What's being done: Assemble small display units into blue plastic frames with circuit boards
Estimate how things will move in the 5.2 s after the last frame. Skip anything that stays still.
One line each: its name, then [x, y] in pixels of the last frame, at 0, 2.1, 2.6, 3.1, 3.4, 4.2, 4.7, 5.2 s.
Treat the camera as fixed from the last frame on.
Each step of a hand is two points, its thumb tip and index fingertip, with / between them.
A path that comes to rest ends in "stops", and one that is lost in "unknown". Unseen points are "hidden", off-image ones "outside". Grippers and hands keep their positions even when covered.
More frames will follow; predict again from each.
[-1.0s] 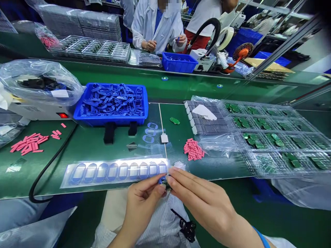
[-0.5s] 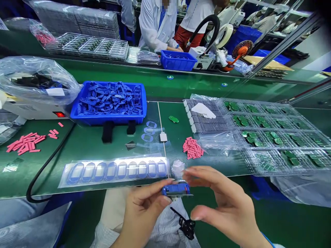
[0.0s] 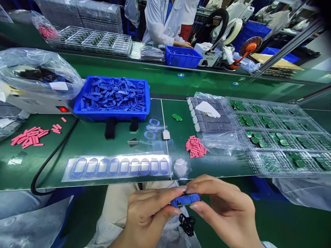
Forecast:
blue frame with green circuit board: [185, 200] [154, 152] [173, 85] [172, 84] [175, 80] [175, 80] hidden hidden
right hand: [188, 201]/[189, 196] [165, 175]/[154, 157] [171, 87]/[173, 85] [168, 86]/[171, 82] [172, 121]/[168, 117] [163, 177]/[160, 160] [134, 148]/[131, 147] [135, 146]/[130, 144]

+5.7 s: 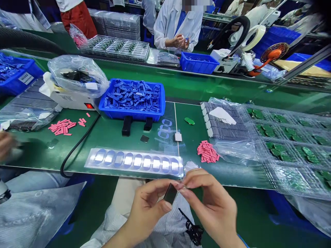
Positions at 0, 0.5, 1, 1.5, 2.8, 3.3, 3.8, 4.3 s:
dark glass display panel: [171, 194] [184, 201] [188, 204] [182, 193] [187, 207] [191, 210] [192, 210] [171, 184]
left hand: [173, 204]/[178, 184] [191, 213]/[193, 191] [198, 222]/[196, 190] [188, 199]/[182, 183] [188, 212]/[202, 204] [199, 225]/[199, 198] [201, 225]/[200, 194] [177, 188]/[175, 175]
right hand: [181, 188]/[185, 191] [195, 192]/[192, 197] [197, 193]/[195, 200] [207, 192]/[204, 197] [195, 216]/[198, 207] [200, 198]/[198, 204] [198, 198]/[198, 204] [204, 178]/[203, 182]

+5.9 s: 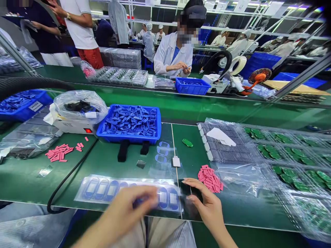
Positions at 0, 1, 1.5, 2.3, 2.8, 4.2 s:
dark glass display panel: [186, 189] [191, 185] [190, 184] outside outside outside
blue plastic frame: hidden hidden [188, 210] outside outside outside
white square backlight panel: [176, 161] [176, 161] [176, 161] [176, 161] [176, 161] [169, 232]
left hand: [156, 195]/[159, 188] [145, 111]/[143, 118] [198, 226]/[196, 219] outside/[171, 243] outside/[175, 223] outside/[169, 245]
right hand: [189, 194]/[187, 185] [194, 189]/[191, 182] [198, 190]/[188, 184] outside/[188, 239] outside/[178, 225] [173, 245]/[159, 219]

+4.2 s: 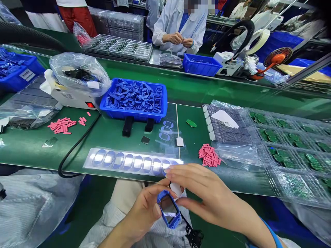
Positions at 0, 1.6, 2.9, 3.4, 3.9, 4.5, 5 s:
dark glass display panel: [169, 208] [171, 221] hidden outside [24, 229] [36, 218] [102, 227]
blue plastic frame: [169, 209] [171, 222] hidden outside [24, 230] [36, 218] [102, 228]
white square backlight panel: [176, 189] [186, 209] [87, 198] [14, 217] [42, 202] [59, 230] [149, 214]
left hand: [161, 207]/[177, 199] [160, 211]/[169, 209] unknown
right hand: [178, 200]/[167, 180] [206, 222]/[186, 210] [83, 203]/[78, 195] [14, 212]/[3, 221] [40, 202]/[35, 204] [52, 236]/[54, 230] [158, 210]/[146, 201]

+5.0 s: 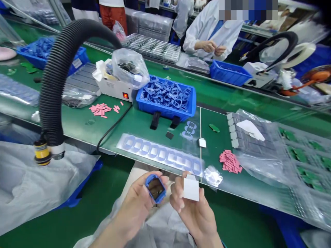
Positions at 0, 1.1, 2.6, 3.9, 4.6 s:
dark glass display panel: [156, 188] [206, 191] [204, 186] [189, 183] hidden
blue plastic frame: [156, 189] [206, 192] [204, 187] [189, 183] [194, 187]
white square backlight panel: [191, 189] [227, 191] [212, 197] [214, 191] [193, 186]
left hand: [146, 185]/[159, 176] [197, 190]/[201, 179] [196, 183]/[200, 174] [184, 182]/[187, 171] [187, 180]/[191, 175]
right hand: [200, 187]/[185, 179] [235, 187]/[216, 185] [224, 196]/[208, 190] [216, 202]/[216, 186] [221, 175]/[216, 167]

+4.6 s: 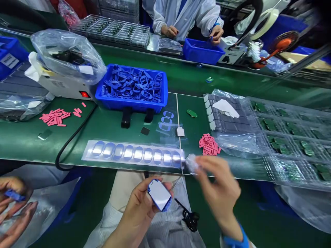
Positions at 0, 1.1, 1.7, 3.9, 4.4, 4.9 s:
blue plastic frame: [160, 196] [173, 195] [174, 191] hidden [144, 186] hidden
white square backlight panel: [159, 194] [173, 193] [174, 188] hidden hidden hidden
pink connector strip: hidden [189, 197] [182, 199] hidden hidden hidden
small clear film with blue oval stickers: [166, 121] [166, 121] [166, 121] [166, 121] [166, 121] [175, 154]
left hand: [150, 190]/[159, 179] [163, 186]/[175, 179] [166, 184]/[173, 175] unknown
right hand: [193, 170]/[189, 161] [198, 193]/[189, 194] [192, 193]/[184, 192] [158, 191]/[163, 161] [171, 203]/[166, 181] [175, 168]/[175, 153]

